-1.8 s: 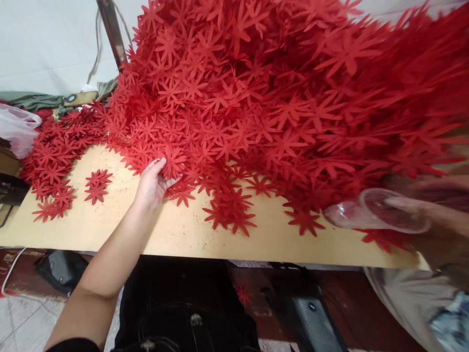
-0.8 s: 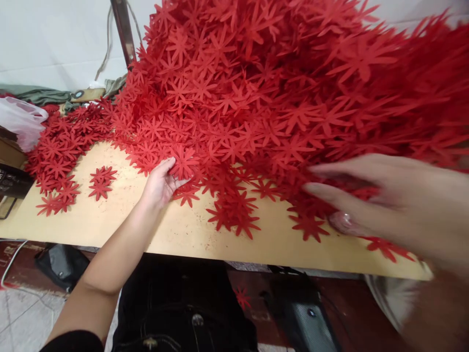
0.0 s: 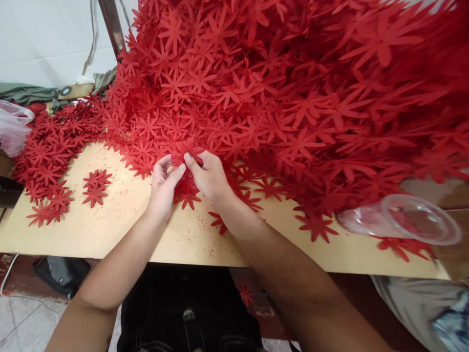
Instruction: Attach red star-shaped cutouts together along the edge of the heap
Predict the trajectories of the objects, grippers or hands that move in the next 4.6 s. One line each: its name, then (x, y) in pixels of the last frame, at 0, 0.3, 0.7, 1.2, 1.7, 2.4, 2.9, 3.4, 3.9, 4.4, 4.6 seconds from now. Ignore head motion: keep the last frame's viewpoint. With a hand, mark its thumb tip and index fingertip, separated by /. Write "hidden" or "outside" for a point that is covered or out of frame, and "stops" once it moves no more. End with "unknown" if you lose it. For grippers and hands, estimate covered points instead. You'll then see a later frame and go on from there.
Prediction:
stack of red star-shaped cutouts: (183, 156) (186, 156) (182, 167) (171, 160) (182, 163) stops
left hand: (182, 164)/(171, 159) (189, 163)/(186, 165) (179, 158)/(175, 163) (166, 151)/(161, 160) (179, 157)/(176, 167) (193, 161)/(178, 169) (193, 167)/(178, 163) (196, 164)/(185, 167) (192, 162)/(188, 168) (195, 163)/(180, 175) (187, 159)/(179, 175)
right hand: (181, 152)/(182, 164) (182, 151)/(186, 170) (169, 165)/(174, 167) (172, 169)/(174, 172) (176, 166)/(183, 162) (182, 159)/(190, 164) (184, 159)/(193, 170) (183, 162)/(194, 161) (186, 163)/(185, 162) (196, 152)/(195, 145) (179, 169)/(182, 162)

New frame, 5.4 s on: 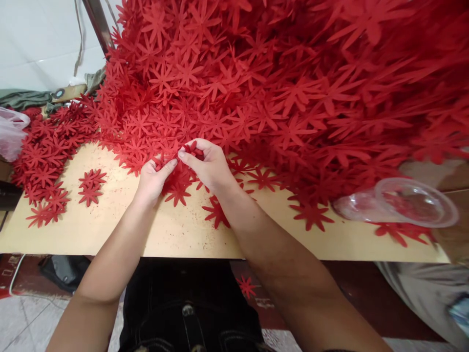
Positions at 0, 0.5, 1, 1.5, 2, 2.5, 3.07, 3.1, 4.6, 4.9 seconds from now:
stack of red star-shaped cutouts: (172, 158) (168, 158) (170, 154) (162, 154) (171, 156) (176, 159) (172, 157) (171, 157) (187, 153) (189, 150)
left hand: (184, 160)/(178, 157) (177, 161)/(174, 155) (173, 154)/(169, 161) (173, 154)/(170, 160) (174, 159)/(168, 155) (177, 165)/(176, 155) (173, 152)/(168, 165) (171, 152)/(169, 164) (174, 161)/(169, 146) (161, 155)/(158, 153)
right hand: (172, 154)/(184, 158) (169, 160)/(181, 157) (171, 158)/(180, 159) (188, 139)/(198, 146) (174, 152)/(187, 152) (178, 152)/(187, 153) (169, 160)/(178, 142) (168, 163)/(177, 143) (178, 150)/(187, 150) (178, 147)/(187, 150)

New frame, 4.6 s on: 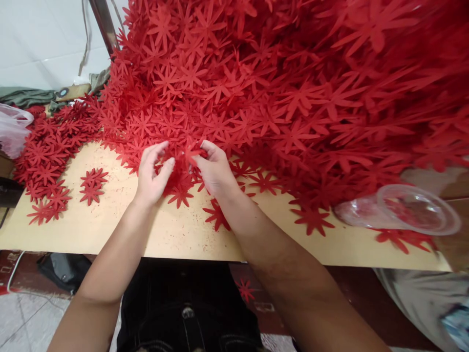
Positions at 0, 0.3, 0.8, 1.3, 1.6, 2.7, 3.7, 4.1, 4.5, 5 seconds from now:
stack of red star-shaped cutouts: (190, 154) (192, 151) (182, 151) (164, 156) (167, 156) (165, 156) (162, 147) (186, 143) (177, 154) (173, 155)
left hand: (177, 161)/(172, 146) (163, 155)/(160, 153) (182, 160)/(178, 151) (160, 146)/(155, 157) (171, 149)/(164, 169) (176, 156)/(164, 165) (162, 150)/(158, 156) (159, 153)/(152, 152) (175, 158)/(175, 155) (158, 154)/(146, 138)
right hand: (181, 150)/(190, 151) (181, 148)/(190, 150) (176, 154)/(179, 159) (172, 157)/(177, 161) (172, 158)/(174, 156) (191, 141)/(195, 151) (189, 146)/(197, 147) (185, 143)/(198, 160) (174, 156)/(186, 169) (176, 153)/(183, 155)

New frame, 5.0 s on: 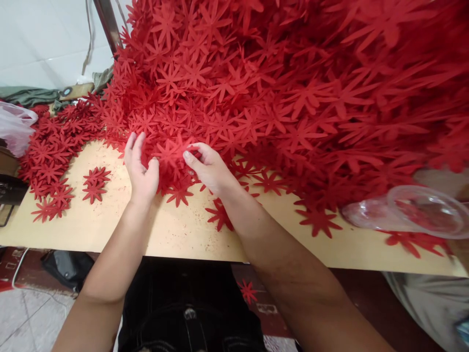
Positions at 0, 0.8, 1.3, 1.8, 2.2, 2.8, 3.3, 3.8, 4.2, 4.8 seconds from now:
stack of red star-shaped cutouts: (176, 154) (187, 150) (182, 155) (174, 153) (177, 150) (176, 149) (174, 150) (175, 156) hidden hidden
left hand: (161, 153)/(149, 137) (162, 151)/(159, 141) (187, 157)/(181, 156) (166, 152)/(155, 150) (164, 147)/(160, 152) (169, 147)/(161, 164) (168, 150)/(163, 156) (178, 162)/(172, 168) (175, 169)/(172, 153) (104, 192)/(99, 179)
right hand: (178, 152)/(186, 154) (186, 154)/(186, 141) (180, 154)/(184, 162) (181, 150)/(188, 158) (191, 140)/(196, 156) (182, 147)/(188, 149) (182, 145)/(187, 150) (180, 162)/(180, 158) (202, 150)/(201, 142) (193, 155)/(191, 150)

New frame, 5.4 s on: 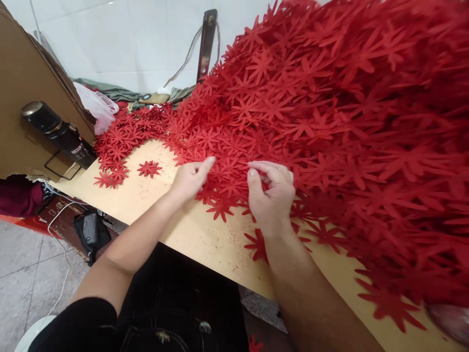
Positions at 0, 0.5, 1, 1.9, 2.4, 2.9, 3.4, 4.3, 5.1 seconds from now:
stack of red star-shaped cutouts: (207, 168) (234, 170) hidden hidden hidden (231, 173) (247, 165) (241, 166) (244, 163)
left hand: (214, 155)/(202, 182) (237, 172)/(234, 154) (222, 156)/(245, 143) (232, 151)/(256, 137) unknown
right hand: (251, 172)/(247, 166) (255, 149)/(234, 150) (244, 161)/(232, 145) (257, 160)/(237, 143) unknown

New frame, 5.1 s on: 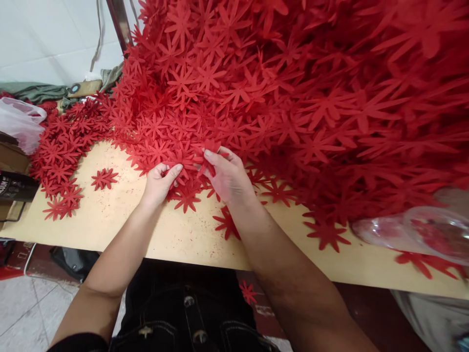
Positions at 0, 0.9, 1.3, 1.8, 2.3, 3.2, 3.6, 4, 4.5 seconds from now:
stack of red star-shaped cutouts: (187, 161) (188, 163) (192, 162) (190, 165) (214, 159) (192, 167) (197, 173) (225, 153) (221, 157)
left hand: (185, 163)/(172, 178) (187, 167)/(180, 174) (184, 164)/(175, 177) (178, 163)/(173, 179) (155, 151)/(157, 162) (182, 162)/(175, 171) (187, 166)/(179, 179) (181, 161)/(172, 167) (172, 160)/(151, 140)
right hand: (204, 152)/(208, 152) (210, 151)/(215, 151) (202, 162)/(205, 145) (192, 172)/(196, 171) (209, 166)/(210, 160) (194, 174)/(191, 168) (190, 177)/(186, 169) (215, 156)/(216, 150) (209, 162)/(211, 155)

